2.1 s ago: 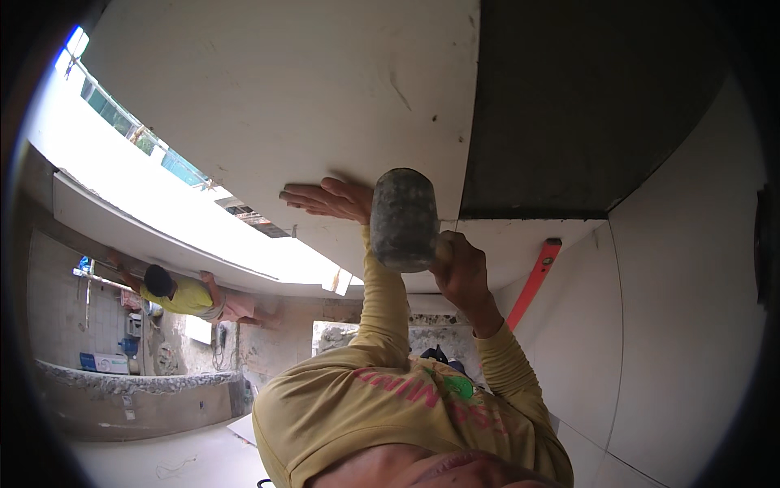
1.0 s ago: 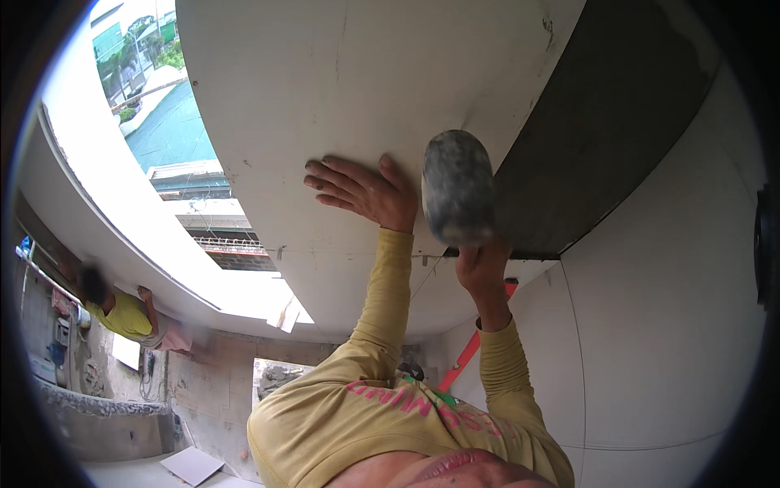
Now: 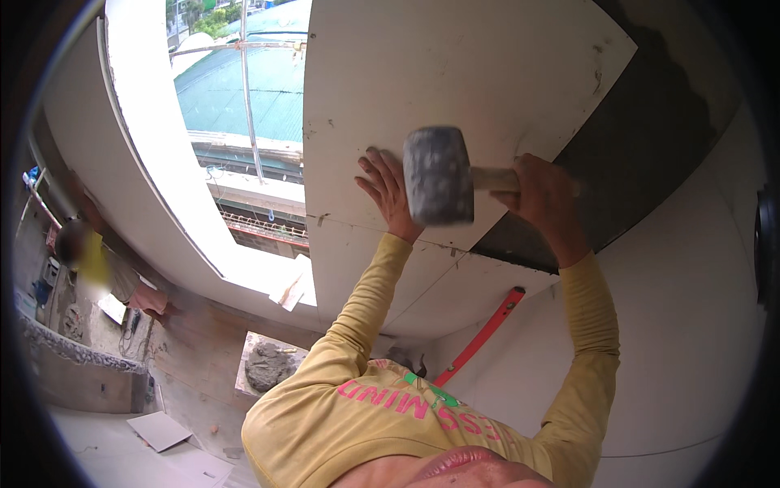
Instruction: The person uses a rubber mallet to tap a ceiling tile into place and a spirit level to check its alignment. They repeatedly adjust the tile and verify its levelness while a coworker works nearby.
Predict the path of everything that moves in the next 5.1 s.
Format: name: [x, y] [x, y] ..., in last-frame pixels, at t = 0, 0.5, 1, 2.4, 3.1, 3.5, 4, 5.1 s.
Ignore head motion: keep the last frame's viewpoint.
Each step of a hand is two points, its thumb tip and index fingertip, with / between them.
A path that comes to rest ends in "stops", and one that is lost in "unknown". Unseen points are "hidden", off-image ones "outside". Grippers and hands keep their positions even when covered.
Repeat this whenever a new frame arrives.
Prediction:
black rubber mallet with wooden handle: [441, 176] [420, 113] [472, 90] [517, 151] [511, 153] [529, 159] [442, 165] [399, 163]
right hand: [487, 186]/[517, 167] [461, 141]/[490, 126] [494, 135]/[520, 131] [524, 196]/[544, 186] [517, 190]/[538, 183] [532, 189]/[543, 187] [469, 201]/[491, 205] [416, 177]/[445, 161]

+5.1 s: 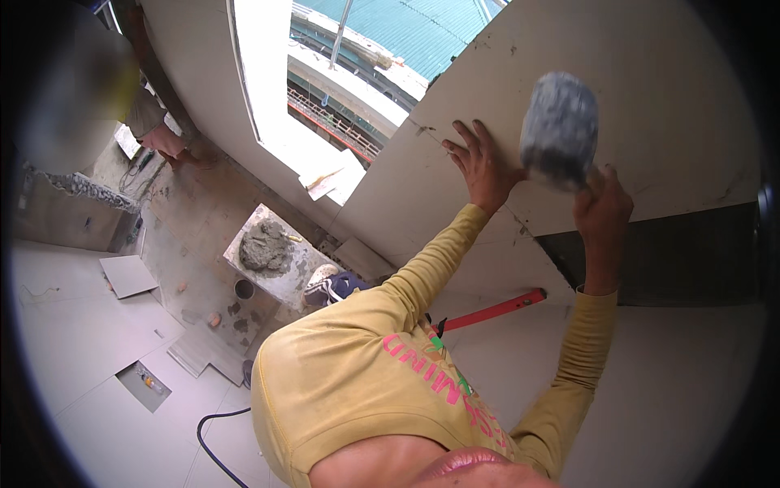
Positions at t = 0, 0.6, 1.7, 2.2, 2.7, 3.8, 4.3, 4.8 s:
black rubber mallet with wooden handle: [561, 134] [552, 101] [547, 180] [669, 170] [602, 127] [591, 157] [619, 179] [632, 182]
left hand: [526, 177]/[474, 124] [528, 177]/[472, 123] [511, 184]/[457, 141] [512, 195]/[458, 152] [512, 196]/[456, 152] [518, 204]/[466, 160] [541, 215]/[488, 168] [537, 209]/[483, 164]
right hand: [575, 159]/[596, 161] [570, 157]/[589, 162] [573, 191]/[592, 179] [621, 206]/[596, 207] [578, 181]/[566, 192] [573, 198]/[562, 208] [600, 222]/[589, 232] [602, 223]/[592, 223]

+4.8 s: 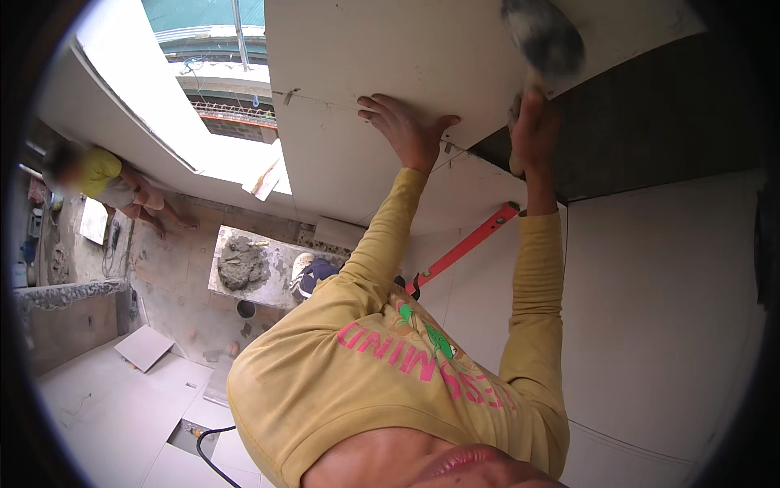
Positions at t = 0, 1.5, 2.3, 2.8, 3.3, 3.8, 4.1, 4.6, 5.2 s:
black rubber mallet with wooden handle: [544, 40] [445, 264] [437, 273] [421, 360] [441, 296] [416, 247] [415, 244] [424, 238] [416, 247]
long red spirit level: [466, 245] [466, 245] [466, 245] [474, 246] [423, 190] [416, 22] [410, 26] [366, 2] outside
left hand: [457, 119]/[370, 98] [419, 156]/[415, 135] [474, 256]/[484, 248] [462, 258]/[455, 239] [406, 221]/[400, 212] outside outside outside outside
right hand: [521, 103]/[516, 109] [445, 291]/[438, 302] [434, 304]/[425, 314] [417, 372]/[404, 383] [435, 318]/[425, 330] [418, 273]/[416, 286] [420, 269]/[420, 281] [432, 260]/[431, 273] [425, 267]/[424, 282]

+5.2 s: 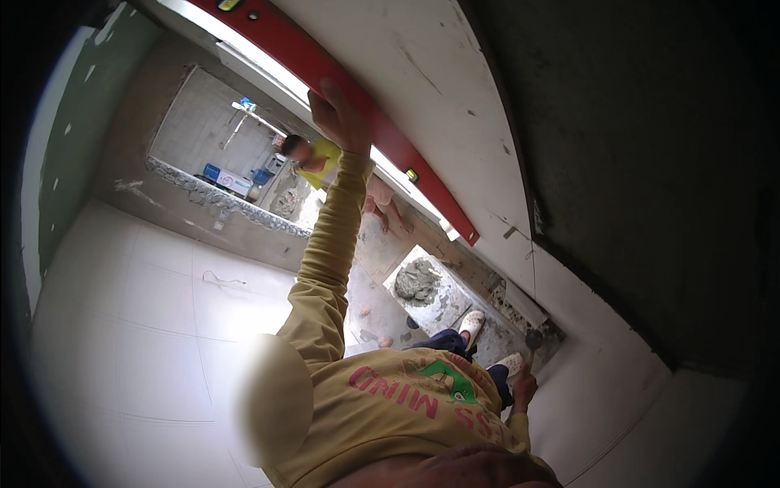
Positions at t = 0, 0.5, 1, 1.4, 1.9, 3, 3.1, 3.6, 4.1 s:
black rubber mallet with wooden handle: [534, 340] [534, 342] [529, 354] [528, 361] [521, 377] [468, 438] [473, 438] [479, 436] [513, 416]
long red spirit level: [347, 98] [337, 89] [363, 111] [367, 119] [429, 226] [562, 358] [565, 355] [570, 357] [564, 364]
left hand: [324, 80]/[329, 80] [341, 78]/[336, 76] [346, 71]/[331, 71] [346, 70]/[331, 64] [452, 278]/[459, 264] [561, 366]/[563, 357] [564, 362]/[566, 354] [568, 365]/[572, 357] [512, 327]/[513, 326]
right hand: [526, 363]/[522, 378] [527, 364]/[524, 380] [521, 375]/[517, 391] [519, 379]/[514, 394] [508, 397]/[503, 411] [444, 439]/[438, 437] [450, 439]/[440, 437] [456, 440]/[444, 441] [484, 430]/[477, 436]

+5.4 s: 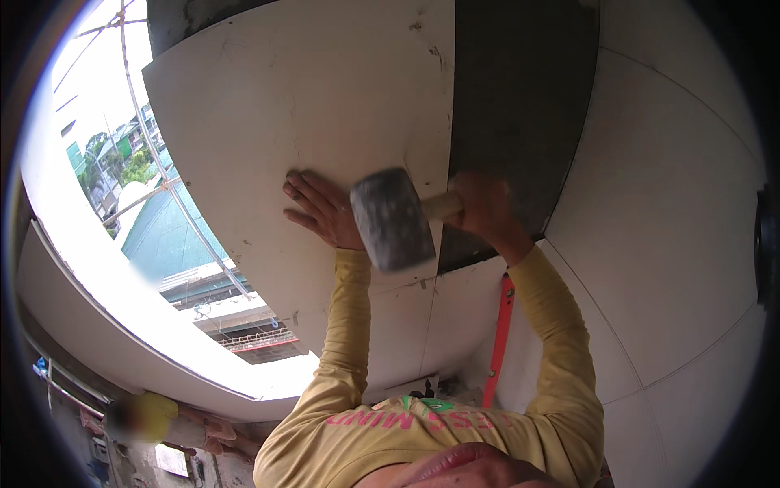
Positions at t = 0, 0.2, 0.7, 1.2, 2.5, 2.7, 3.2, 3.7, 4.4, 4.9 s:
black rubber mallet with wooden handle: [394, 220] [396, 178] [347, 187] [357, 126] [359, 175] [361, 97] [354, 165] [306, 291] [302, 175] [296, 155]
left hand: [373, 179]/[303, 176] [370, 176]/[301, 173] [397, 206]/[325, 167] [383, 206]/[317, 171] [391, 245]/[319, 232] [392, 245]/[319, 232] [382, 261]/[317, 256] [390, 266]/[329, 251] [366, 259]/[303, 262] [368, 261]/[310, 261]
right hand: [428, 212]/[449, 186] [435, 203]/[458, 181] [408, 224]/[437, 202] [406, 189]/[438, 174] [413, 185]/[442, 149] [413, 160]/[439, 146] [405, 196]/[433, 189] [322, 236]/[345, 197] [333, 191]/[360, 162] [330, 175]/[354, 146]

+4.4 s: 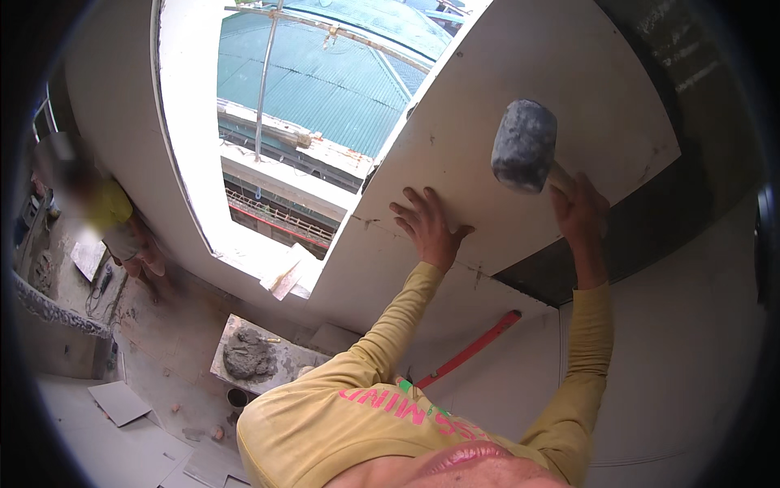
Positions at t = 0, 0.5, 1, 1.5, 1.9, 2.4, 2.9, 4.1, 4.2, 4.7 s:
black rubber mallet with wooden handle: [525, 148] [529, 129] [549, 143] [565, 119] [550, 206] [576, 124] [532, 172] [579, 191] [573, 191] [560, 246]
left hand: [469, 228]/[422, 189] [468, 230]/[428, 192] [469, 232]/[428, 193] [470, 231]/[425, 195] [464, 239]/[418, 204] [463, 238]/[417, 204] [459, 243]/[405, 222] [451, 250]/[399, 230] stops
right hand: [546, 185]/[568, 184] [547, 171]/[576, 172] [569, 173]/[585, 169] [579, 166]/[593, 169] [561, 187]/[582, 182] [579, 155]/[588, 152] [536, 215]/[551, 219] [565, 223]/[566, 224] [558, 239]/[550, 246] [554, 254]/[531, 254]

